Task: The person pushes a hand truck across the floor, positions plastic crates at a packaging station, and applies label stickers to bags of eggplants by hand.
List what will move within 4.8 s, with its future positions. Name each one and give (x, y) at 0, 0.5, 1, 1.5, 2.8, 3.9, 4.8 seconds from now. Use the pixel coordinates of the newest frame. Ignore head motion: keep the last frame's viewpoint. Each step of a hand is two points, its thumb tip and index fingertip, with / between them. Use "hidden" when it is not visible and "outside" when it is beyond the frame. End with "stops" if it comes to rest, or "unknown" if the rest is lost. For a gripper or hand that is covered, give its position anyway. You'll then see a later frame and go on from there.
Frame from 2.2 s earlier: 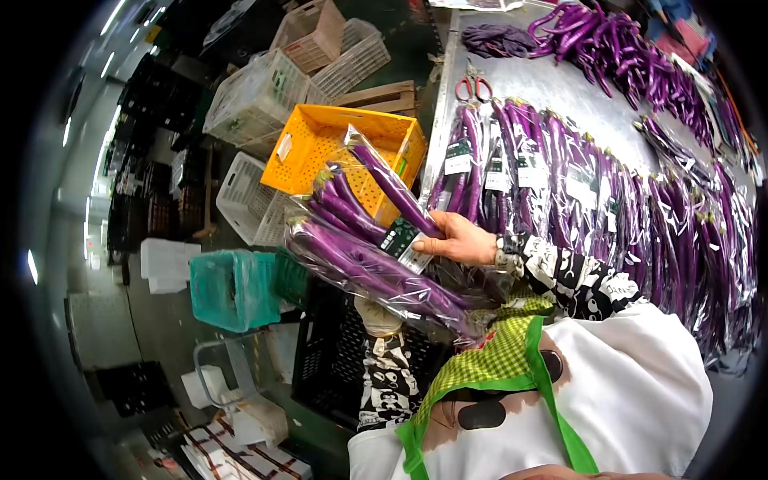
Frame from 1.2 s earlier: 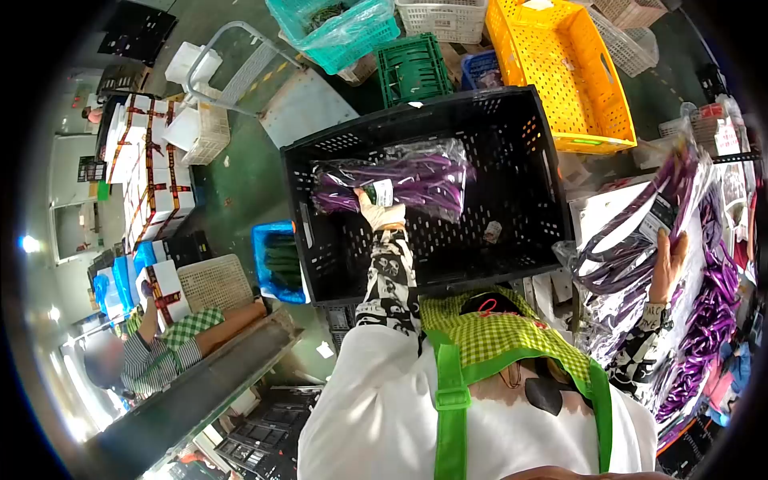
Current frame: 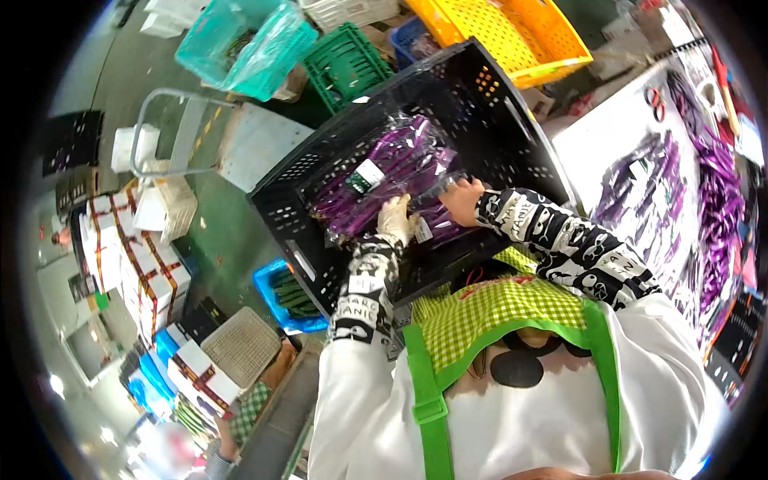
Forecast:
bunch of bagged eggplants: (420, 222) (414, 216) (409, 209) (417, 196) hidden hidden hidden
bunch of bagged eggplants: hidden hidden hidden (637, 178) (647, 186) (615, 188) (501, 183)
bunch of bagged eggplants: hidden hidden hidden hidden (649, 242) (649, 222) (617, 187)
left hand: (417, 217)/(408, 196) (432, 239)/(420, 228) (426, 236)/(425, 219) (426, 197)/(408, 171) (656, 205)/(654, 174) (640, 164)/(636, 168) (460, 153)/(476, 153)
right hand: (453, 217)/(448, 199) (514, 240)/(515, 216) (518, 247)/(517, 221) (661, 221)/(675, 232) (671, 223)/(673, 236) (659, 212)/(659, 224) (625, 158)/(631, 176)

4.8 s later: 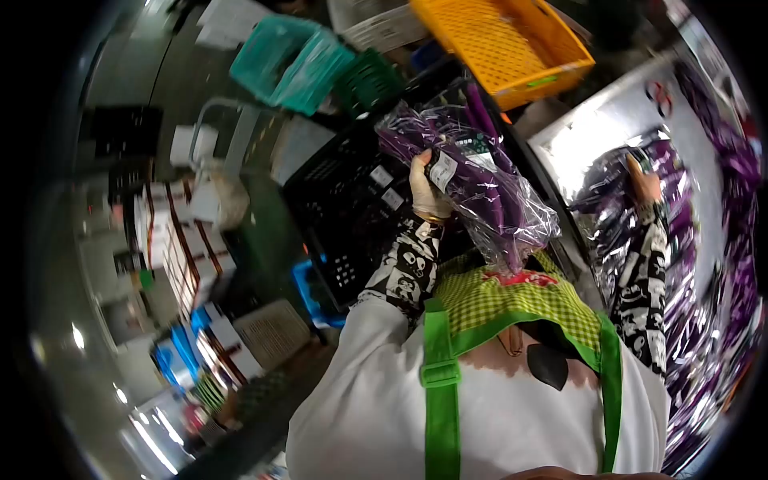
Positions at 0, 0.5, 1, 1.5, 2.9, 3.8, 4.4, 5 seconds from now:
bunch of bagged eggplants: (468, 180) (380, 195) (405, 237) (406, 255) (422, 239) stops
bunch of bagged eggplants: (624, 192) (630, 178) (531, 117) (391, 181) (383, 172) stops
bag of eggplants: hidden hidden hidden hidden (645, 206) (645, 206) (644, 203) (659, 227)
bunch of bagged eggplants: hidden hidden hidden hidden (653, 259) (653, 259) (652, 274) (662, 259)
left hand: (421, 152)/(437, 152) (335, 210)/(344, 195) (373, 236)/(377, 229) (409, 245)/(416, 243) (405, 206)/(391, 170) (629, 190)/(630, 163) (658, 203)/(654, 200) (680, 204)/(673, 210)
right hand: (628, 159)/(641, 180) (647, 165)/(644, 178) (551, 137)/(555, 131) (400, 207)/(397, 185) (466, 189)/(477, 188) (656, 268)/(653, 285) (667, 283)/(661, 280) (679, 269)/(673, 259)

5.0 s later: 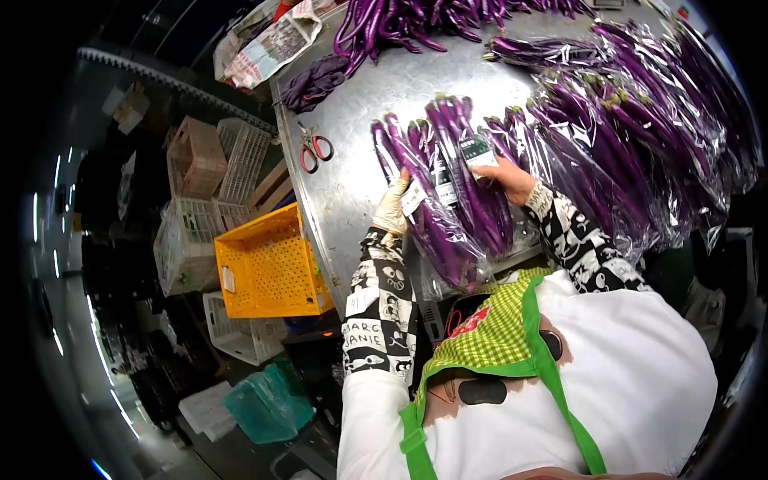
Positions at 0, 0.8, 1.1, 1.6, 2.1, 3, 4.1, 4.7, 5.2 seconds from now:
bag of eggplants: (426, 204) (337, 402) (393, 431) (419, 410) (375, 423) hidden hidden hidden hidden
bunch of bagged eggplants: (474, 174) (313, 307) (354, 411) (371, 417) (362, 397) stops
strip of label stickers: hidden hidden hidden hidden hidden (567, 224) (568, 247) (548, 254) (549, 265)
left hand: (402, 171)/(412, 175) (335, 400)/(336, 388) (385, 448)/(378, 431) (412, 420)/(420, 405) (377, 428)/(363, 427) (426, 319)/(397, 302) (557, 252)/(570, 191) (564, 247)/(561, 216) (553, 246)/(553, 239)
right hand: (477, 166)/(470, 166) (319, 341)/(299, 320) (360, 433)/(356, 430) (376, 436)/(358, 435) (421, 403)/(413, 401) (500, 251)/(511, 219) (591, 270)/(595, 269) (572, 257)/(575, 221) (563, 248)/(559, 235)

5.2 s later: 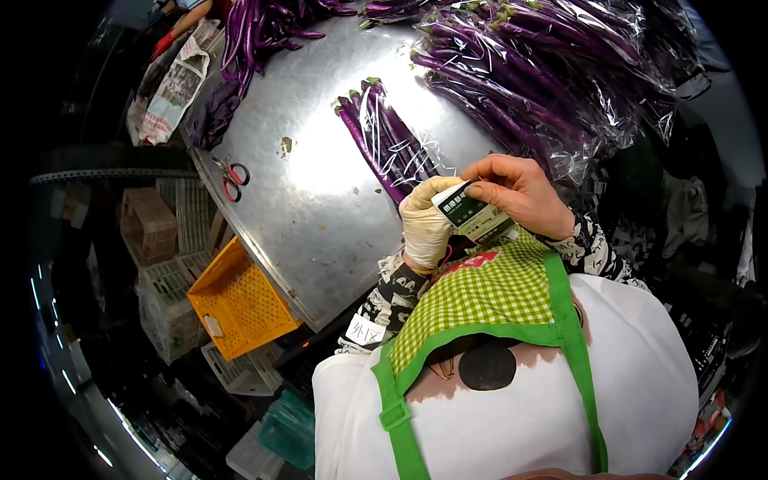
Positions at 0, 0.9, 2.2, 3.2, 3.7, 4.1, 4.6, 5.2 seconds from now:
bag of eggplants: (384, 142) (381, 166) (287, 215) stops
bag of eggplants: (492, 114) (492, 114) (387, 154) (364, 158) (364, 158) (377, 163) (322, 189) (322, 189)
bag of eggplants: hidden hidden hidden (426, 111) (426, 111) (426, 111) (426, 111) (408, 137)
strip of label stickers: (472, 212) (455, 254) (499, 239) (432, 203) (432, 229) (423, 269) (413, 224) (465, 261)
green and white label sticker: (462, 204) (369, 159) (281, 207) stops
green and white label sticker: hidden hidden hidden (411, 198) (405, 188) (380, 154) (319, 186) (319, 186)
left hand: (462, 193)/(460, 185) (449, 256)/(440, 256) (486, 243)/(482, 238) (401, 185)/(389, 184) (423, 215)/(421, 224) (411, 279)/(392, 293) (394, 211)/(391, 199) (464, 258)/(458, 241)
right hand: (472, 191)/(465, 179) (362, 147)/(375, 110) (400, 147)/(421, 136) (417, 182)/(406, 168) (402, 165)/(402, 159) (385, 162)/(394, 126) (368, 182)/(370, 146) (422, 153)/(443, 138)

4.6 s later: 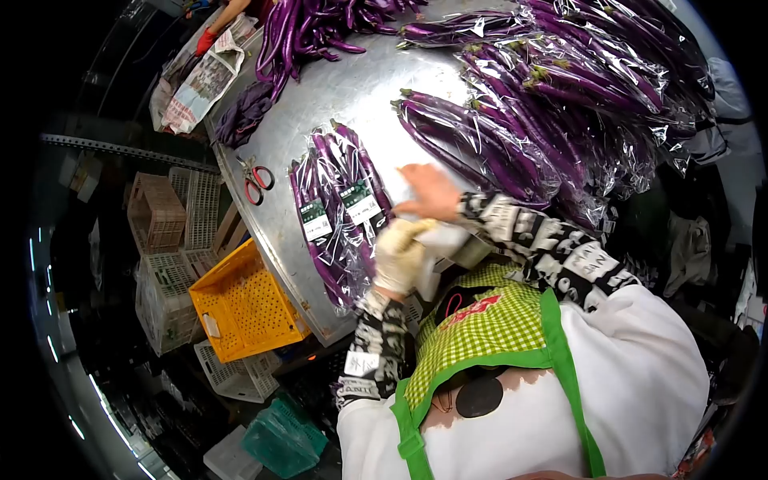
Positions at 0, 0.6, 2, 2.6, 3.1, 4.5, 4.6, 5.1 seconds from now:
bag of eggplants: (468, 146) (443, 164) (471, 222) (474, 221) (478, 221) (481, 226) stops
strip of label stickers: (442, 250) (493, 290) hidden hidden hidden (438, 267) (437, 267) (438, 275)
left hand: (427, 235)/(426, 223) (493, 287)/(490, 270) (391, 222)/(413, 213) (401, 225)/(419, 211) (418, 220)/(420, 209) (425, 235)/(419, 206) stops
right hand: (400, 204)/(405, 168) (454, 180)/(473, 168) (564, 269)/(568, 231) (564, 260)/(554, 223) (562, 264)/(566, 232) (562, 270)/(567, 239) (561, 271)/(567, 240) (558, 273)/(560, 239)

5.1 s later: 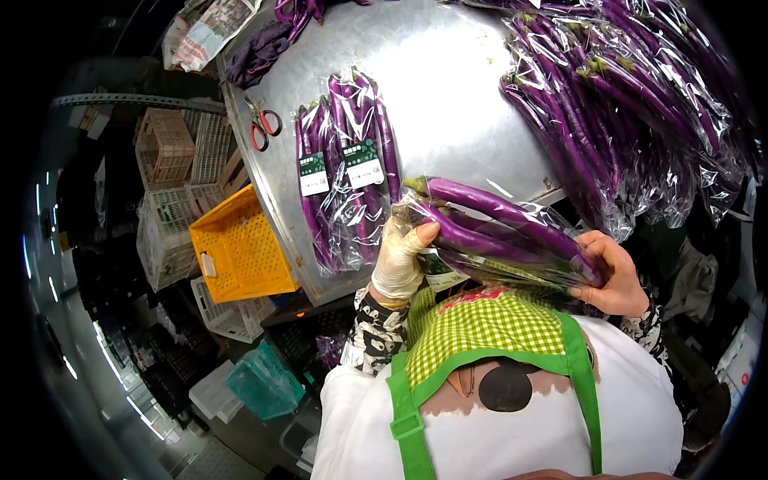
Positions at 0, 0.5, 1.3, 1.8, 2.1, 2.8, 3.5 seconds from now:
bag of eggplants: (502, 235) (481, 124) (472, 127) stops
strip of label stickers: (444, 274) (480, 275) (488, 220) (494, 238) (482, 235) (494, 257) (492, 248)
green and white label sticker: hidden hidden (493, 217) (492, 236) (485, 188) (481, 133) (481, 133)
left hand: (436, 225)/(433, 194) (458, 301)/(499, 236) (473, 234)/(464, 175) (483, 216)/(483, 212) (475, 236)/(468, 238) (501, 259)/(492, 245) (513, 251)/(501, 233)
right hand: (572, 296)/(583, 259) (504, 143)/(507, 132) (504, 217)/(497, 185) (501, 217)/(499, 207) (484, 157)/(484, 152) (500, 265)/(503, 254) (507, 263)/(522, 251)

